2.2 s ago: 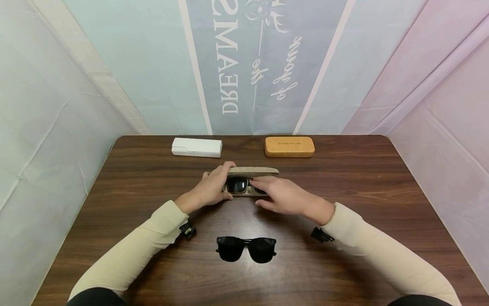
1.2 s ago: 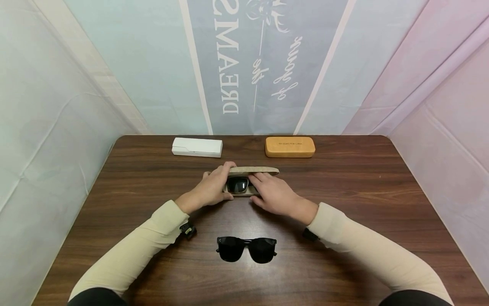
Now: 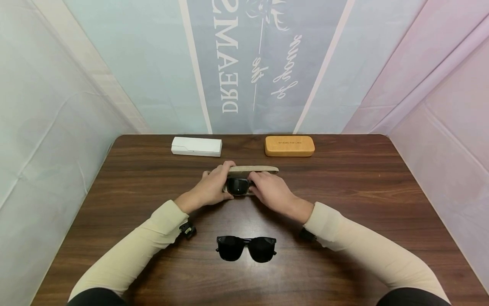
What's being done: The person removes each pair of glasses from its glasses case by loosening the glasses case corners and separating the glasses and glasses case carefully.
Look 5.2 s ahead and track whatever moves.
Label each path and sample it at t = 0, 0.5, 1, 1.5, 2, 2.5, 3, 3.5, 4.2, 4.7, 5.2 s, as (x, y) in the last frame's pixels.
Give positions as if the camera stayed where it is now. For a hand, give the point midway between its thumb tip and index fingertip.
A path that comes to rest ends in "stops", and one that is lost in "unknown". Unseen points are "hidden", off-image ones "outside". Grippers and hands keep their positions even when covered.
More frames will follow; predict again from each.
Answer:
tortoiseshell sunglasses: (251, 186) (251, 187) (250, 188) (250, 189) (253, 192) (258, 198) (269, 204) (282, 210) (299, 222) (306, 232) (308, 237)
right hand: (253, 187) (253, 187) (252, 188) (252, 189) (255, 192) (262, 198) (274, 202) (287, 208) (305, 219) (313, 229) (315, 235)

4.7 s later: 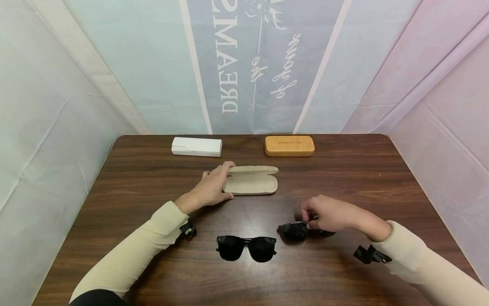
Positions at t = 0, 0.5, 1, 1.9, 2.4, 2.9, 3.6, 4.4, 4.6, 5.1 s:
tortoiseshell sunglasses: (306, 230) (309, 236) (310, 239) (312, 242) stops
right hand: (313, 227) (315, 234) (318, 237) (320, 241) (318, 242) (310, 234) (304, 221) (293, 213) stops

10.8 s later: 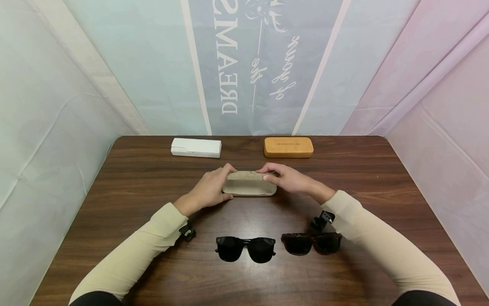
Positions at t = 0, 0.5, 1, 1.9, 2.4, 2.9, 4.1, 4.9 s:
beige patterned glasses case: (250, 184) (249, 183) (250, 184) (249, 185) (250, 186) (250, 186) (265, 175) (283, 167)
left hand: (238, 185) (235, 184) (235, 186) (235, 189) (238, 190) (238, 190) (254, 180) (273, 171)
right hand: (264, 177) (264, 178) (264, 181) (265, 191) (265, 193) (267, 194) (284, 181) (301, 170)

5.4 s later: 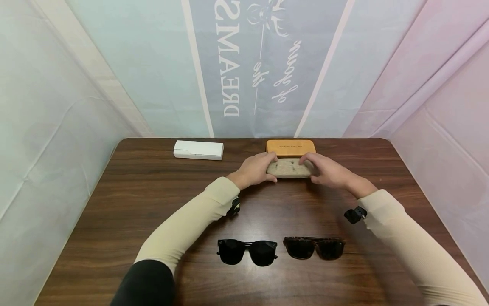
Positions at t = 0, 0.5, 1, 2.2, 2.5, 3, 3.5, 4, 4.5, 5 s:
left hand: (282, 172) (285, 173) (285, 174) (286, 168) (286, 162) (288, 155) (290, 152) (288, 153) (278, 150) (260, 149)
right hand: (309, 171) (312, 172) (311, 173) (308, 169) (307, 166) (303, 160) (298, 155) (295, 154) (288, 151) (276, 150)

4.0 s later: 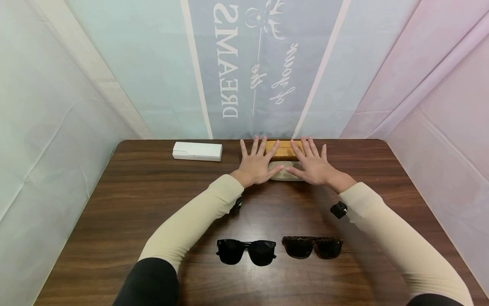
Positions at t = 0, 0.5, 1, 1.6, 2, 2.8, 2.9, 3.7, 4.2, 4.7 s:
left hand: (286, 153) (276, 150) (259, 149) (236, 143) (218, 139) (192, 138) (190, 139) (190, 149) (190, 153) (191, 156)
right hand: (293, 154) (286, 152) (274, 150) (257, 147) unknown

